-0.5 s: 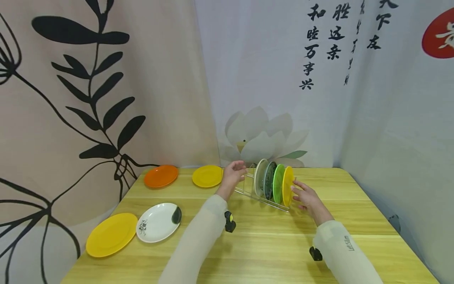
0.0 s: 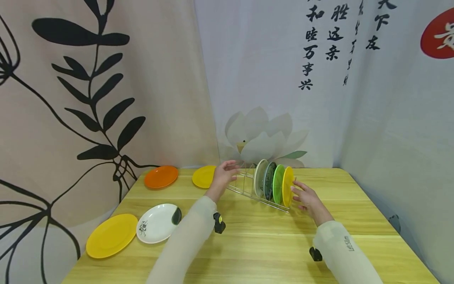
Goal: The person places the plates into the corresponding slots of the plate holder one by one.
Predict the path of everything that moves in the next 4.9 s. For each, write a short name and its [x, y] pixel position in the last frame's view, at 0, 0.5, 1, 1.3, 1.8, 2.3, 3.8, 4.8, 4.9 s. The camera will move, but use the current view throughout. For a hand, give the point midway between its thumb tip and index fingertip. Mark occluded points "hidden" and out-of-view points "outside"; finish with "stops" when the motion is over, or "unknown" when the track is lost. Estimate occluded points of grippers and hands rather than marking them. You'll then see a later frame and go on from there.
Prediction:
white plate with dark green patch: [158, 223] [158, 223] [158, 223] [158, 223] [158, 223] [158, 223] [165, 217] [177, 207] [179, 202]
left hand: [233, 166] [210, 168] [171, 178] [153, 188] [142, 197] [150, 201] [155, 204] [163, 200] [164, 199]

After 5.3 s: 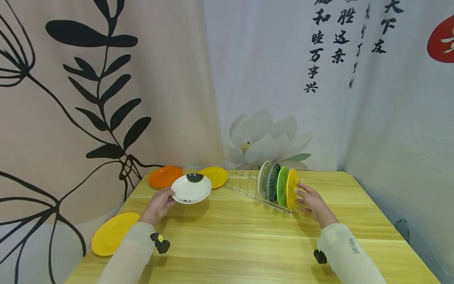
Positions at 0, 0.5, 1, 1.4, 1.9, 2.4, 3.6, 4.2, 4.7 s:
white plate with dark green patch: [191, 189] [195, 175] [206, 166] [217, 161] [236, 158] [247, 162] [255, 176] stops
left hand: [172, 190] [177, 173] [188, 162] [200, 157] [221, 153] [233, 156] [237, 167] [214, 167] [181, 174]

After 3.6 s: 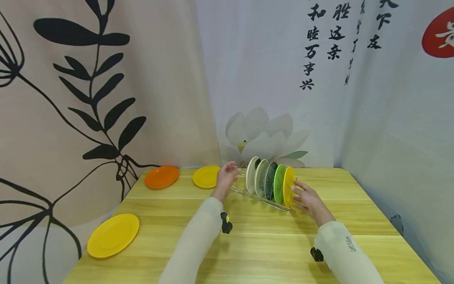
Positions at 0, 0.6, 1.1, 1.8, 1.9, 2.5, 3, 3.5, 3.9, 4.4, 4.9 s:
yellow plastic plate: [113, 235] [113, 235] [113, 235] [113, 235] [113, 235] [113, 235] [121, 232] [128, 224] [134, 219] [147, 209] [153, 205]
left hand: [234, 165] [211, 166] [177, 174] [126, 191] [114, 196] [79, 228] [83, 231] unknown

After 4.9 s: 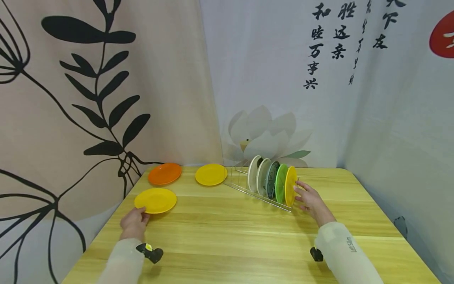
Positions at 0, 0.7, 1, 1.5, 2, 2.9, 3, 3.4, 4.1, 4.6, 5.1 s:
yellow plastic plate: [155, 200] [167, 187] [176, 178] [187, 170] [198, 163] [218, 154] [220, 153] [229, 152] [239, 156] [244, 163] [245, 170]
left hand: [139, 206] [151, 190] [160, 181] [170, 172] [181, 163] [202, 152] [204, 151] [214, 149] [226, 152] [233, 158] [229, 158]

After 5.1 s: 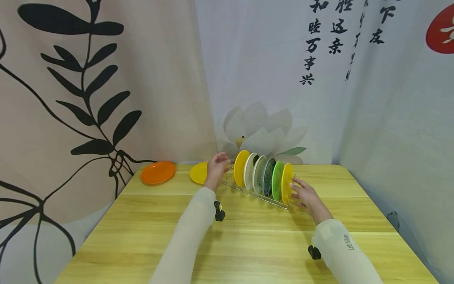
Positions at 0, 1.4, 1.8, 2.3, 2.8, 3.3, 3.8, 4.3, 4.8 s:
left hand: [224, 156] [185, 179] [187, 178] [189, 177] [190, 177] [188, 178] [186, 177] [182, 173] [180, 169]

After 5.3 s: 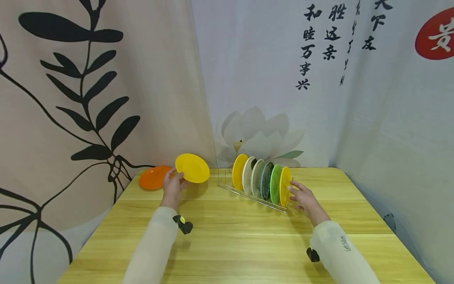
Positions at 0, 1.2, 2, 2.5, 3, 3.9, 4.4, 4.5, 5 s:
yellow plastic plate: [192, 168] [200, 158] [214, 155] [222, 155] [224, 157] [229, 163] [230, 169] stops
left hand: [176, 169] [183, 158] [197, 154] [207, 155] [211, 157] [218, 162] [209, 164] [206, 165] [184, 171]

